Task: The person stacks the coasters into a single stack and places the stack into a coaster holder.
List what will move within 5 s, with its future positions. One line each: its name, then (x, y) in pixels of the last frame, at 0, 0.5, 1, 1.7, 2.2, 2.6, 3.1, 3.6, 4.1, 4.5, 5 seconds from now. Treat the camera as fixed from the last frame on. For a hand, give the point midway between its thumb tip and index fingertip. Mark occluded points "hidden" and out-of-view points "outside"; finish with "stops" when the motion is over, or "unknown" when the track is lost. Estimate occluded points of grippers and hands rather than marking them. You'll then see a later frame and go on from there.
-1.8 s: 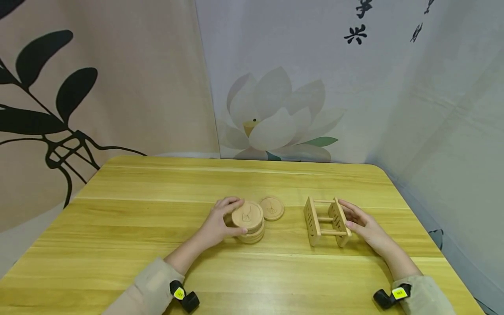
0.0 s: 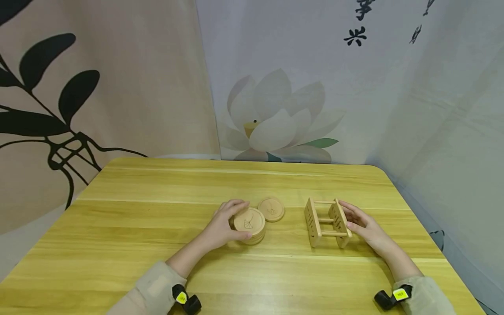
round wooden coaster: (271, 209) (271, 209) (271, 209) (271, 209) (271, 209) (271, 209) (271, 209) (271, 209) (276, 209) (277, 206) (278, 202)
left hand: (247, 217) (254, 211) (265, 204) (274, 199) (276, 202) (276, 205) (275, 207) (275, 210) (276, 210) (278, 205) (280, 201)

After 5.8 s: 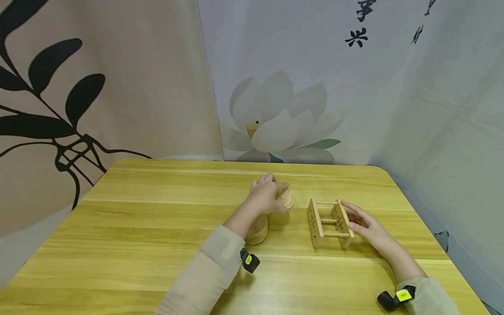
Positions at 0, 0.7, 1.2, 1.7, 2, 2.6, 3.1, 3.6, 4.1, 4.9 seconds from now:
round wooden coaster: (283, 199) (281, 199) (275, 202) (265, 207) (258, 209) (252, 215) (252, 218) stops
left hand: (284, 198) (284, 198) (278, 202) (267, 206) (262, 209) (256, 216) stops

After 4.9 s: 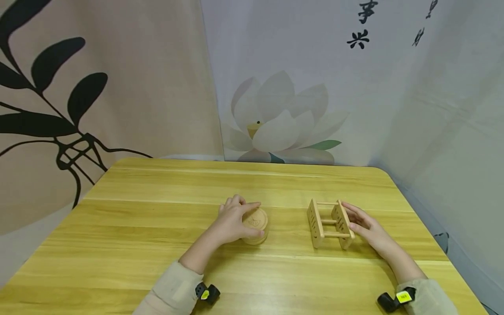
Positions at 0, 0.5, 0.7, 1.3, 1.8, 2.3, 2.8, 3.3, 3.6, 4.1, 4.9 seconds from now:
left hand: (258, 218) (255, 211) (254, 209) (250, 206) (244, 207) (241, 212) (240, 216) (242, 218) (243, 219) (244, 218) (248, 217)
right hand: (341, 212) (343, 212) (344, 210) (350, 205) (346, 204) (321, 213) (294, 223) (273, 228) (266, 226) (262, 225) (257, 225)

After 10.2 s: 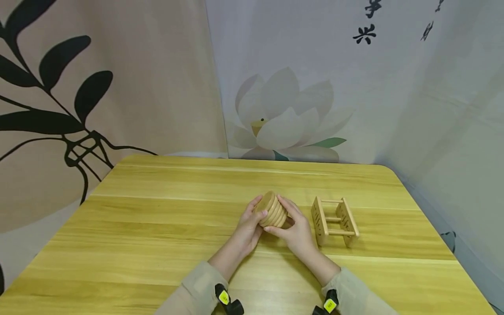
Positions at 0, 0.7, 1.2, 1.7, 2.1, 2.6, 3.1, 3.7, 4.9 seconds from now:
stack of round wooden coasters: (271, 210) (273, 213) (274, 213) (277, 212) (281, 211) (288, 209) (299, 207) (313, 207) (337, 204)
left hand: (260, 204) (262, 209) (264, 206) (266, 207) (270, 206) (277, 205) (287, 201) (302, 203) (326, 199)
right hand: (267, 211) (267, 214) (268, 215) (271, 214) (275, 212) (281, 212) (291, 209) (306, 211) (331, 205)

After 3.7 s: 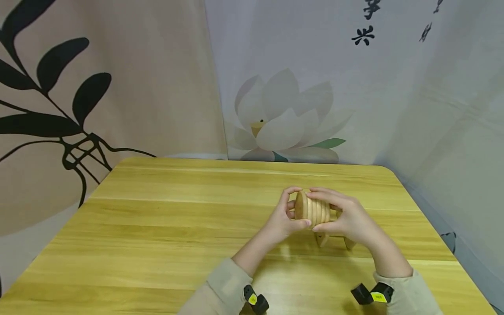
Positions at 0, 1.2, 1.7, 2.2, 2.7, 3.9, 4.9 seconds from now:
stack of round wooden coasters: (313, 209) (336, 206) (342, 205) (344, 204) (341, 206) (342, 208) (341, 212)
left hand: (302, 205) (325, 200) (332, 201) (334, 201) (332, 201) (333, 203) (334, 209)
right hand: (305, 213) (330, 207) (337, 207) (340, 207) (337, 208) (338, 211) (336, 215)

